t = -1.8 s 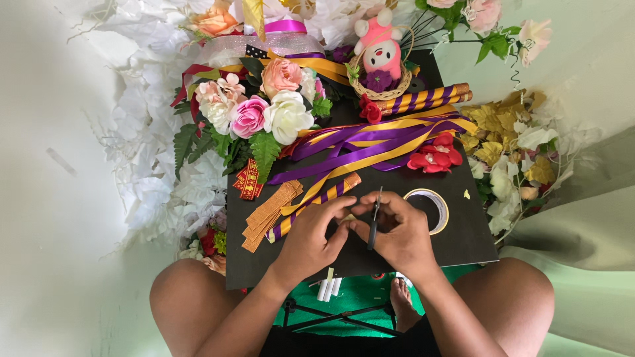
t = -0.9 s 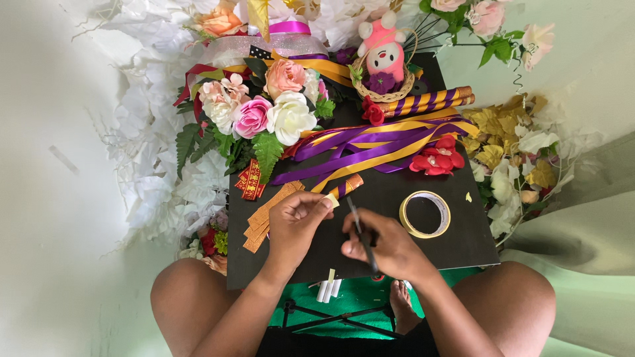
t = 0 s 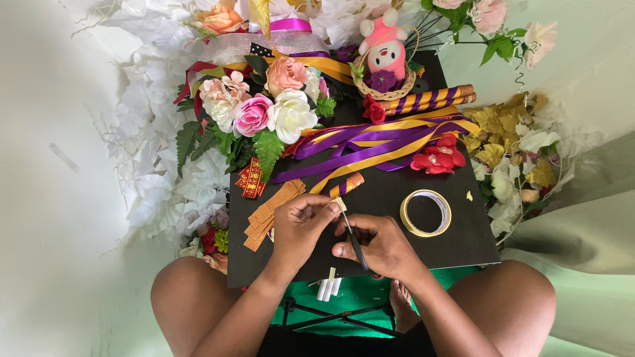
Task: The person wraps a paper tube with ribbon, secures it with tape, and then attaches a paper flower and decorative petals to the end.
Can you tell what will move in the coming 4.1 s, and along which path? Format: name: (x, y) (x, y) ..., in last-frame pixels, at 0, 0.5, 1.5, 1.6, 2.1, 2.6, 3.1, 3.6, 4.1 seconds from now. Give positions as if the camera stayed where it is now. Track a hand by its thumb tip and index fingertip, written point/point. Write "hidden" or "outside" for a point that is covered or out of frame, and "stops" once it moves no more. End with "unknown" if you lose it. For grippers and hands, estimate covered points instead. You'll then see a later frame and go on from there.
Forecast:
black-handled scissors: (353, 239) (352, 238) (357, 255) (356, 253) (389, 217) (357, 253) (333, 255) (383, 214) (381, 209)
small pale yellow tape piece: (339, 204) (338, 204) (338, 199) (329, 193) (338, 200) (318, 190) (322, 195) (350, 211) (345, 209)
thin pale yellow tape strip: hidden hidden (340, 223) (336, 215) (350, 215) (348, 277) (340, 278) stops
left hand: (339, 206)/(337, 201) (337, 206)/(337, 200) (339, 221)/(338, 192) (333, 214)/(329, 185) (346, 216)/(337, 193) (319, 197)/(317, 184) (322, 196)/(322, 195) (351, 215)/(353, 209) (345, 210)/(345, 203)
right hand: (334, 252)/(338, 238) (332, 251)/(335, 237) (337, 280)/(338, 247) (339, 276)/(336, 247) (354, 217)/(371, 200) (351, 276)/(344, 258) (349, 264)/(339, 254) (350, 220)/(365, 201) (349, 216)/(358, 198)

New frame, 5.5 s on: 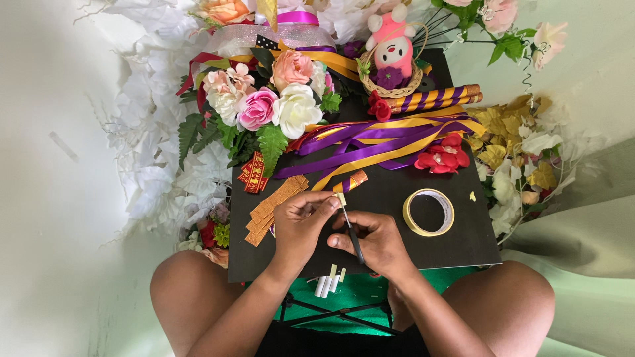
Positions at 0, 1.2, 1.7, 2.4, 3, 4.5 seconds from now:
black-handled scissors: (351, 232) (363, 235) (387, 216) (344, 258) (396, 203) (390, 211)
small pale yellow tape piece: (340, 199) (321, 178) (335, 190) (319, 186) (342, 204) (353, 212)
thin pale yellow tape strip: hidden (333, 207) (353, 211) (350, 274) stops
left hand: (339, 201)/(336, 192) (328, 204)/(308, 158) (345, 213)/(325, 171) (319, 192)/(304, 160) (343, 208)/(326, 172) (349, 210)/(335, 179)
right hand: (328, 241)/(332, 229) (340, 255)/(341, 230) (355, 216)/(370, 203) (357, 270)/(347, 257) (366, 210)/(381, 193) (357, 218)/(374, 201)

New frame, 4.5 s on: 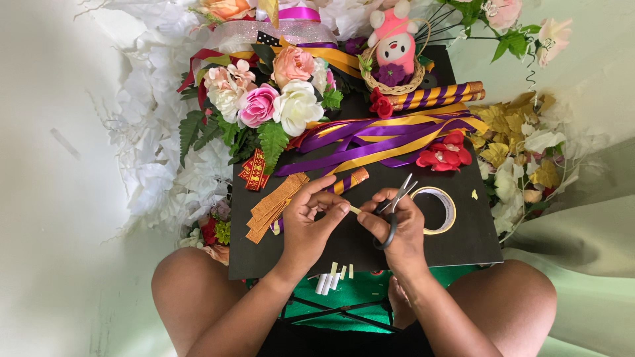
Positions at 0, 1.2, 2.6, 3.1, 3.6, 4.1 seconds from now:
black-handled scissors: (391, 209) (351, 248) (429, 203) stops
orange glitter strip: hidden hidden (283, 196) (287, 190) (292, 183) (322, 200)
small pale yellow tape piece: (354, 210) (359, 272) (359, 270) (359, 270) (359, 270) hidden
left hand: (350, 208)/(336, 176) (313, 188)/(310, 175) (269, 196)/(274, 191) (271, 198)/(272, 183) (288, 191)/(286, 189) (319, 215)/(311, 200)
right hand: (357, 216)/(375, 199) (369, 264)/(358, 246) (433, 217)/(437, 222) (384, 204)/(387, 208) (364, 276)/(363, 258) (360, 268)/(365, 269)

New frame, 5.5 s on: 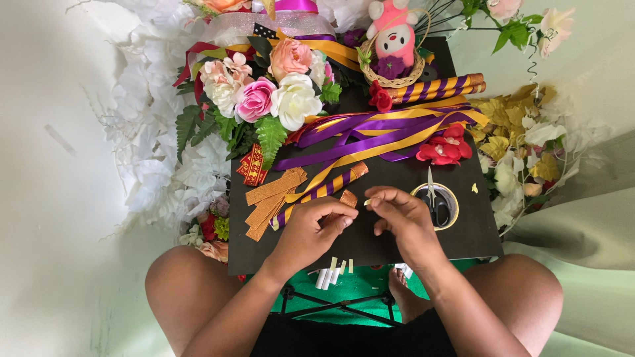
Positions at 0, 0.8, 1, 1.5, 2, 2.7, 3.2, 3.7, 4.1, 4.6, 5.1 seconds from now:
orange glitter strip: (346, 201) (347, 216) (347, 219) (347, 226) (348, 225) (347, 226) (351, 214) (340, 211) (359, 201) (430, 178) (410, 189)
small pale yellow tape piece: (368, 202) (366, 205) (361, 210) (352, 220) (354, 218) (355, 219) (357, 208) (363, 197) (369, 187) (446, 169) (429, 177)
left hand: (348, 217)/(359, 214) (350, 213)/(350, 201) (352, 215)/(352, 206) (353, 222)/(356, 211) (355, 221)/(358, 212) (355, 222)/(357, 213) (356, 222)/(357, 207) (340, 209)/(338, 182) (336, 201)/(333, 172) (292, 227)/(288, 210) (310, 206)/(312, 186)
right hand: (374, 202)/(370, 203) (370, 208)/(370, 201) (366, 210)/(363, 207) (360, 218)/(360, 219) (362, 217)/(361, 217) (364, 218)/(361, 219) (357, 212)/(357, 203) (340, 230)/(351, 212) (357, 207)/(369, 200) (433, 177)/(443, 176) (419, 191)/(424, 189)

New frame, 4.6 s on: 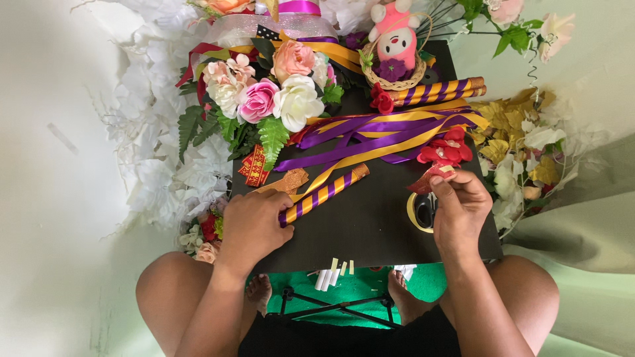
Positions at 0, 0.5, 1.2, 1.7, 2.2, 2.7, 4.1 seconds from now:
purple and gold striped tube: (323, 194) (332, 196) (319, 212) (329, 215) (333, 214) (331, 216) (330, 228)
orange glitter strip: (431, 178) (411, 189) (370, 200) (384, 202) (387, 202) (383, 200) (378, 202)
small pale yellow tape piece: (446, 170) (430, 178) (359, 197) hidden hidden hidden hidden
left hand: (293, 227)/(289, 209) (311, 205)/(314, 185) (335, 200)/(339, 159) (349, 205)/(358, 168) (358, 216)/(364, 172) (351, 203)/(359, 175) (336, 190)/(359, 182)
right hand: (434, 178)/(443, 177) (420, 191)/(425, 189) (364, 202)/(365, 191) (364, 197)/(367, 200) (363, 193)/(368, 200) (361, 195)/(370, 200) (353, 204)/(362, 203)

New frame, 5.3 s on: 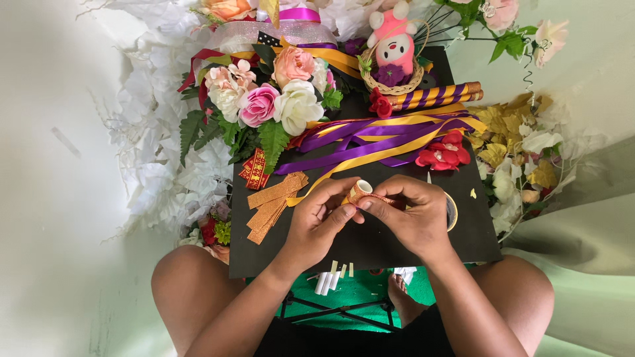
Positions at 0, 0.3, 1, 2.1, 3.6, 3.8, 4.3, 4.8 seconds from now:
purple and gold striped tube: (337, 215) (337, 217) (338, 213) (338, 214) (332, 227) (332, 228) (335, 216) (330, 227)
orange glitter strip: (367, 199) (361, 197) (358, 195) (358, 198) (353, 197) stops
left hand: (353, 208)/(359, 180) (362, 219)/(362, 183) (354, 212)/(358, 180) (355, 218)/(358, 181) (345, 210)/(359, 180) stops

